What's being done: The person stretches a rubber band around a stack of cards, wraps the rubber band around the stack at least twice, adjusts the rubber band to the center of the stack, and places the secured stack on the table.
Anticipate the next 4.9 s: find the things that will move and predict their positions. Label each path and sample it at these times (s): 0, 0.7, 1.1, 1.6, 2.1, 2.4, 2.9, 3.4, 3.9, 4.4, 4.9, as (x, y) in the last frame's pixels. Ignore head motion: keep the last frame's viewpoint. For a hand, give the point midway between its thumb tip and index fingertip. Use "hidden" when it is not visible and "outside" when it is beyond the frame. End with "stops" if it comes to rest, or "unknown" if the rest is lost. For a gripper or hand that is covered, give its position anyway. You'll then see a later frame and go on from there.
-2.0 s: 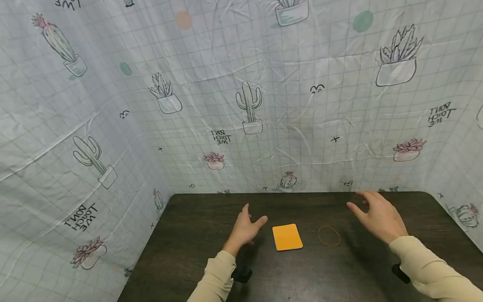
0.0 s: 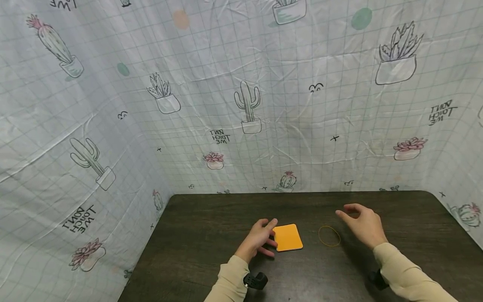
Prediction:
stack of orange cards: (288, 237) (288, 237) (288, 237) (287, 237) (286, 236) (287, 237) (287, 236) (287, 236) (288, 235) (288, 227) (289, 226)
left hand: (280, 219) (280, 223) (283, 226) (284, 229) (285, 232) (285, 233) (285, 233) (285, 232) (287, 231) (291, 228) (292, 227)
right hand: (347, 208) (342, 216) (338, 219) (335, 223) (334, 224) (336, 226) (340, 225) (340, 226) (340, 227) stops

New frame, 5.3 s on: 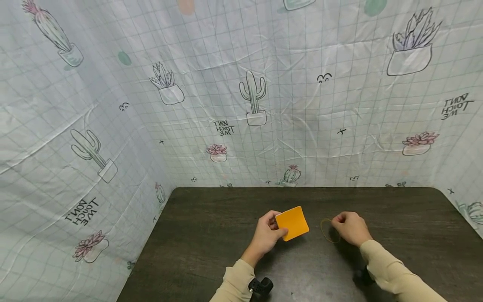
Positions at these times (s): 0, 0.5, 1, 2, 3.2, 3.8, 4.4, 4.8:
thin yellow rubber band: (330, 231) (318, 226) (315, 214) (323, 210) (324, 210) (317, 210) (308, 214) (305, 217)
right hand: (341, 222) (326, 217) (325, 204) (326, 198) (323, 198) (317, 203) (311, 206) (308, 207)

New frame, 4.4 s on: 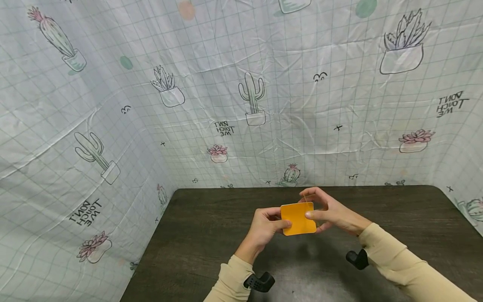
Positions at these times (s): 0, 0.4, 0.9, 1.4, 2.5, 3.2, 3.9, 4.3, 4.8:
stack of orange cards: (298, 218) (299, 217) (299, 216) (293, 210) (287, 202) (288, 200) (288, 199) (289, 199) (283, 193)
thin yellow rubber band: (308, 211) (305, 213) (303, 214) (296, 212) (291, 209) (292, 212) (291, 214) (290, 209) (292, 210)
left hand: (299, 216) (299, 215) (299, 213) (294, 208) (289, 202) (289, 200) (290, 200) (290, 200) (287, 195)
right hand: (310, 202) (308, 204) (304, 206) (302, 206) (303, 233) (296, 241) (292, 236) (295, 226) (307, 207)

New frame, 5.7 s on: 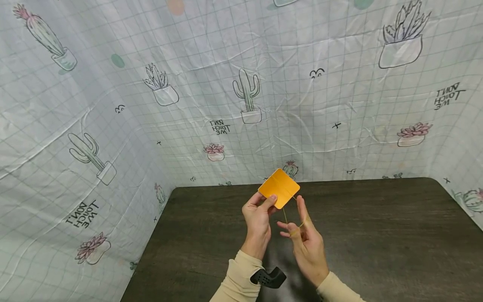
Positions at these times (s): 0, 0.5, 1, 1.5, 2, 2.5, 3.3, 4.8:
stack of orange cards: (278, 189) (281, 189) (283, 193) (287, 200) (289, 205) (291, 211) (294, 215) (297, 223)
thin yellow rubber band: (287, 208) (288, 208) (288, 209) (291, 212) (292, 215) (294, 217) (297, 217) (297, 224)
left hand: (282, 191) (284, 192) (285, 194) (288, 200) (289, 204) (291, 208) (293, 212) (296, 219)
right hand: (302, 211) (305, 206) (309, 204) (312, 205) (313, 206) (311, 204) (311, 205) (300, 217)

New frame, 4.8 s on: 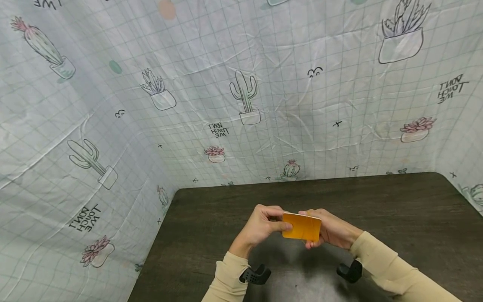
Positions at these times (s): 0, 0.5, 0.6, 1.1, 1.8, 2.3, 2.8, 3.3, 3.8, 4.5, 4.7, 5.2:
stack of orange cards: (301, 226) (301, 222) (298, 217) (287, 204) (288, 206) (288, 206) (290, 210) (290, 212) (289, 209) (283, 208) stops
thin yellow rubber band: (301, 227) (300, 224) (298, 219) (287, 205) (288, 207) (289, 207) (290, 211) (291, 213) (290, 211) (283, 209) stops
left hand: (300, 222) (298, 218) (296, 214) (286, 202) (287, 203) (288, 204) (291, 207) (292, 209) (289, 206) (283, 207) stops
right hand: (304, 219) (306, 214) (305, 215) (301, 218) (293, 220) (297, 218) (305, 194) (299, 195) (297, 199) (302, 201) stops

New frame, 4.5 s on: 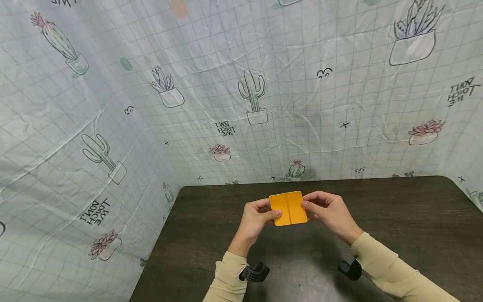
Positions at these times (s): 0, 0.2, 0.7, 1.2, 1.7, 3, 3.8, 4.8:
stack of orange cards: (288, 208) (289, 209) (290, 208) (291, 208) (292, 210) (294, 214) (293, 219) (293, 221)
thin yellow rubber band: (288, 209) (289, 209) (290, 208) (291, 208) (292, 210) (294, 214) (293, 219) (293, 221)
right hand: (308, 202) (309, 202) (310, 203) (312, 203) (313, 205) (314, 210) (312, 216) (312, 218)

